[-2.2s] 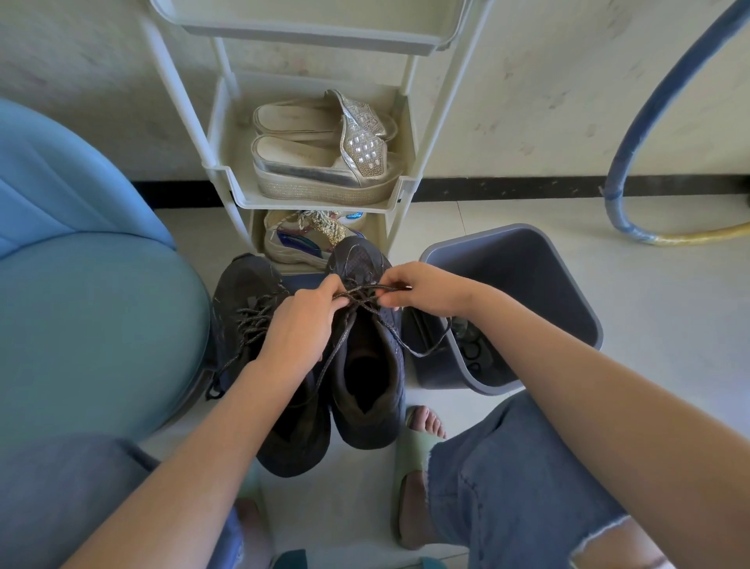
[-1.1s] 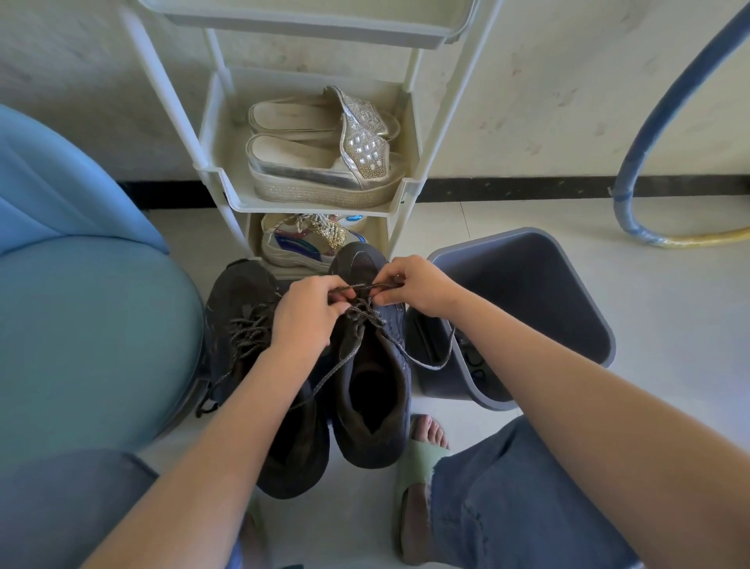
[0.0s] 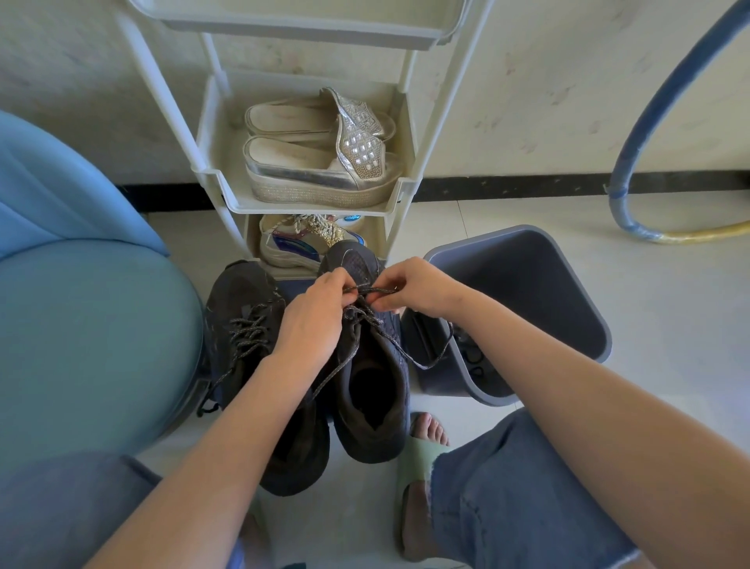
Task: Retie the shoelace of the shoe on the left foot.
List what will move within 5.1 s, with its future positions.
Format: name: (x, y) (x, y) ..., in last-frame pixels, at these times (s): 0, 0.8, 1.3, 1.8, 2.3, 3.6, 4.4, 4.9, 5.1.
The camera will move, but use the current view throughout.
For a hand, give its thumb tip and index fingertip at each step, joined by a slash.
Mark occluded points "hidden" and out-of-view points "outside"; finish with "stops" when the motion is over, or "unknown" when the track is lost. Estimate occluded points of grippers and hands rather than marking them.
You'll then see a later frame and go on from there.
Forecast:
dark shoelace: (363, 304) (362, 310) (362, 313) (361, 307) (359, 309) (349, 322) (350, 319) (356, 319) (354, 337)
left hand: (335, 296)/(351, 289) (349, 291)/(354, 294) (346, 294)/(361, 293) (339, 291)/(348, 292) (345, 312)/(348, 311) (324, 326)/(315, 340) (321, 322)/(321, 334) (317, 289)/(333, 307) (268, 157)/(317, 199)
right hand: (373, 307)/(369, 301) (378, 317)/(391, 329) (378, 325)/(391, 329) (380, 312)/(393, 319) (376, 315)/(391, 328) (366, 342)/(384, 345) (399, 323)/(380, 329) (384, 280)/(371, 300) (376, 159)/(367, 220)

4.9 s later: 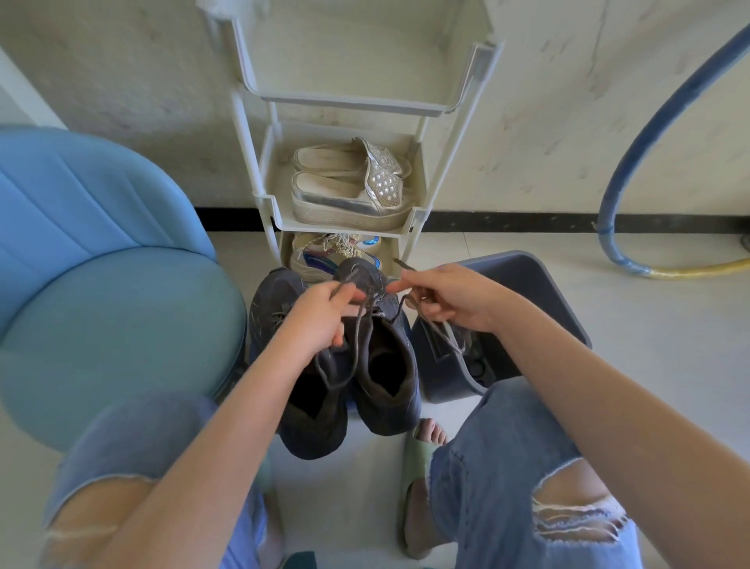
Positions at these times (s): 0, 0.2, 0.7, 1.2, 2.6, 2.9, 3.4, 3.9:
dark shoelace: (377, 309) (380, 308) (388, 201) (395, 202) (374, 225) (373, 218) (375, 207) (366, 289)
left hand: (350, 282)/(360, 299) (333, 184)/(360, 213) outside outside/(487, 28) (402, 165)/(407, 161) (371, 151)/(397, 139) (311, 175)/(343, 180) (206, 241)/(229, 250)
right hand: (400, 279)/(389, 296) (401, 188)/(393, 227) outside/(377, 26) outside/(378, 63) (409, 165)/(386, 156) (410, 179)/(373, 150) (446, 171)/(429, 169) (511, 227)/(491, 214)

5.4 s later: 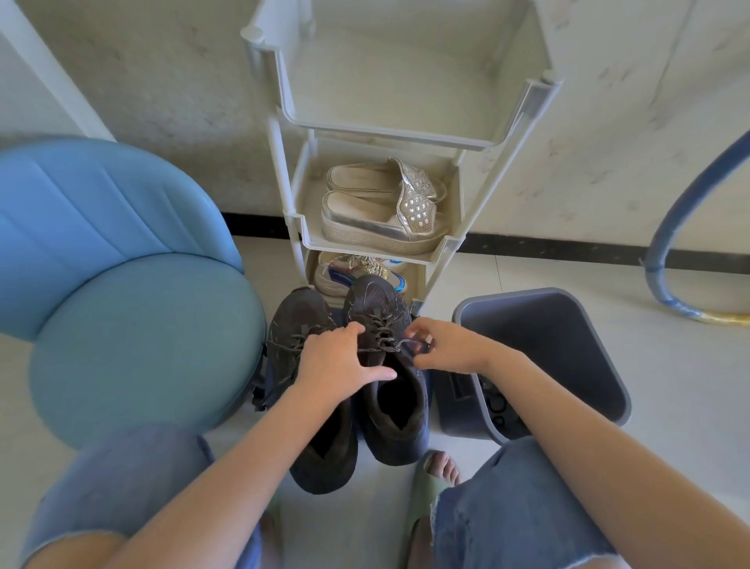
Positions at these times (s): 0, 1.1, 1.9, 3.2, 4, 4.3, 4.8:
dark shoelace: (388, 345) (393, 335) (398, 332) (396, 334) (400, 331) (397, 330) (389, 343)
left hand: (396, 364)/(364, 329) (383, 310)/(398, 314) (406, 327)/(412, 337) (397, 332)/(393, 324) (394, 331)/(398, 322) (391, 330)/(393, 318) (346, 322)/(347, 328)
right hand: (407, 358)/(403, 336) (407, 334)/(412, 335) (386, 309)/(390, 306) (402, 339)/(396, 324) (404, 337)/(393, 326) (401, 328)/(394, 329) (432, 343)/(437, 347)

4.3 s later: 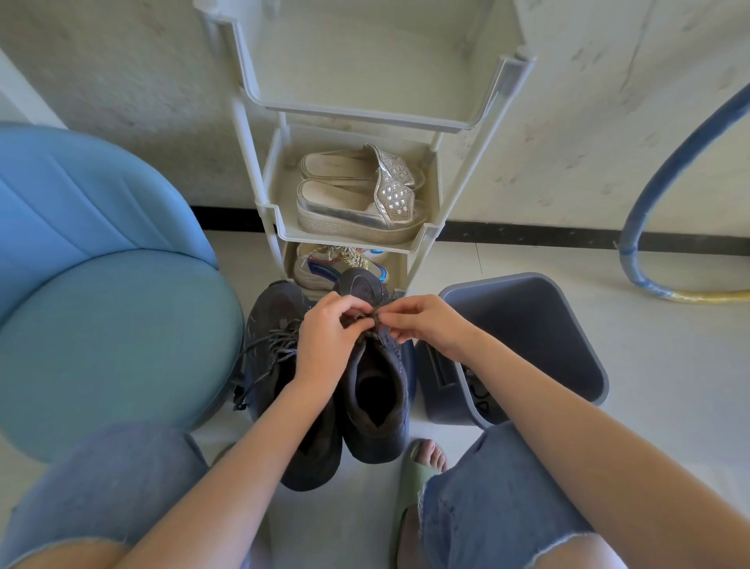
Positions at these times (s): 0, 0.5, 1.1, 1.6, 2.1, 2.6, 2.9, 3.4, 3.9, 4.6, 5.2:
dark shoelace: (376, 320) (369, 333) (368, 335) (365, 342) (368, 343) (364, 343) (365, 355) stops
dark shoelace: (280, 341) (280, 341) (280, 341) (280, 341) (280, 341) (280, 341) (280, 341) (271, 357) (250, 376) (128, 388) (33, 371)
left hand: (371, 320)/(373, 309) (325, 314)/(327, 320) (325, 322)/(334, 331) (314, 314)/(315, 331) (311, 322)/(314, 334) (346, 349)/(328, 318) (365, 352)/(354, 332) (278, 331)/(268, 320) (275, 368)/(261, 381) (220, 276)/(236, 296) (174, 194)/(202, 195)
right hand: (382, 318)/(375, 319) (414, 332)/(420, 336) (409, 333)/(416, 340) (415, 336)/(421, 348) (440, 328)/(443, 331) (392, 369)/(415, 377) (392, 366)/(403, 365) (341, 298)/(358, 319) (310, 382)/(300, 384) (260, 310)/(240, 311) (178, 190)/(176, 200)

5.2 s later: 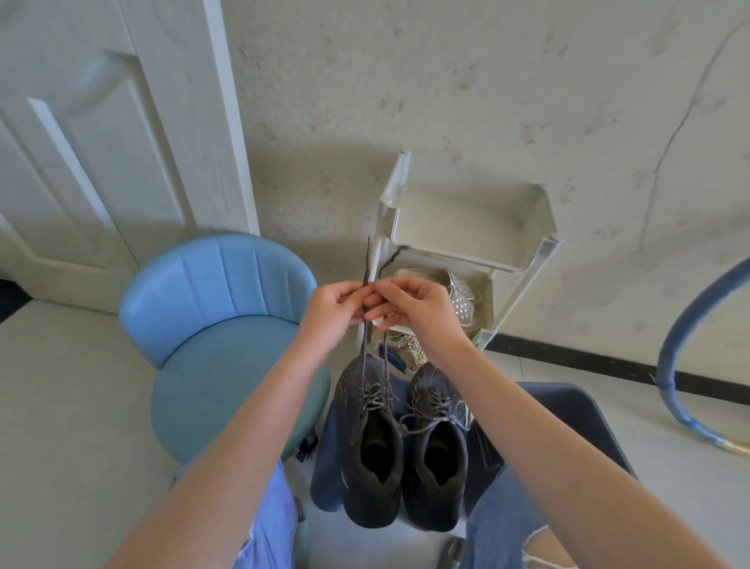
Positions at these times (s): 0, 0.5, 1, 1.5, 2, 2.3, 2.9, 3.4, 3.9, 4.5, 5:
dark shoelace: (374, 341) (375, 321) (377, 317) (378, 323) (379, 324) (374, 397) (371, 397) (375, 401) (375, 400) (378, 402) (374, 397)
left hand: (369, 288)/(381, 290) (371, 281)/(385, 284) (377, 276)/(392, 293) (383, 277)/(397, 295) (382, 278)/(399, 285) (340, 330)/(348, 340) (352, 402)/(358, 403) (365, 402)/(369, 401) (361, 389)/(369, 394) (372, 400)/(379, 404) (356, 399)/(366, 398)
right hand: (379, 287)/(372, 291) (381, 269)/(378, 277) (383, 263)/(376, 272) (383, 264)/(372, 272) (384, 261)/(367, 265) (400, 297)/(388, 304) (387, 384)/(390, 392) (381, 409)/(386, 410) (388, 415)/(384, 407) stops

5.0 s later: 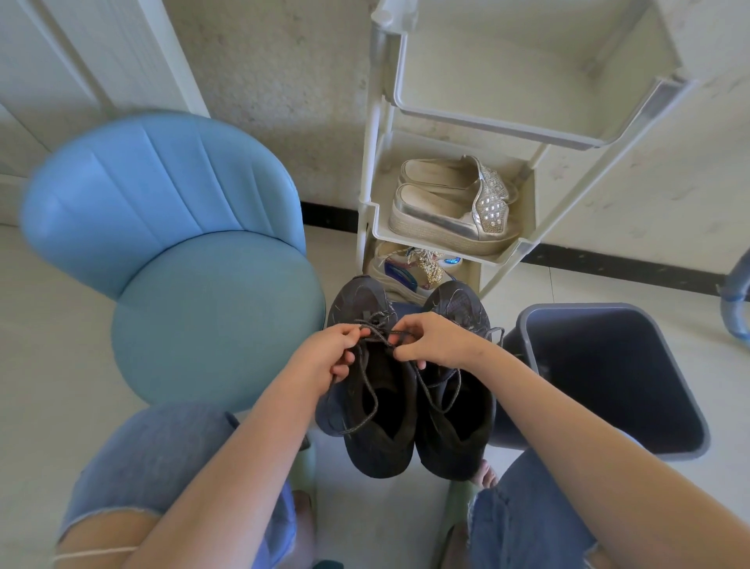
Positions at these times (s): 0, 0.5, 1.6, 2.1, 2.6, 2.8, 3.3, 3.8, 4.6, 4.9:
left hand: (354, 336)/(367, 335) (348, 322)/(359, 325) (367, 341)/(368, 341) (368, 358)/(369, 353) (368, 364)/(365, 356) (367, 360)/(362, 355) (366, 366)/(366, 357) (347, 353)/(354, 347) (347, 329)/(352, 322) (357, 328)/(361, 321)
right hand: (394, 354)/(388, 344) (374, 337)/(379, 338) (397, 348)/(409, 359) (380, 340)/(368, 340) (374, 342)/(365, 334) (376, 327)/(370, 322) (370, 341)/(365, 333) (367, 342)/(362, 335) (374, 326)/(374, 322) (390, 301)/(389, 299)

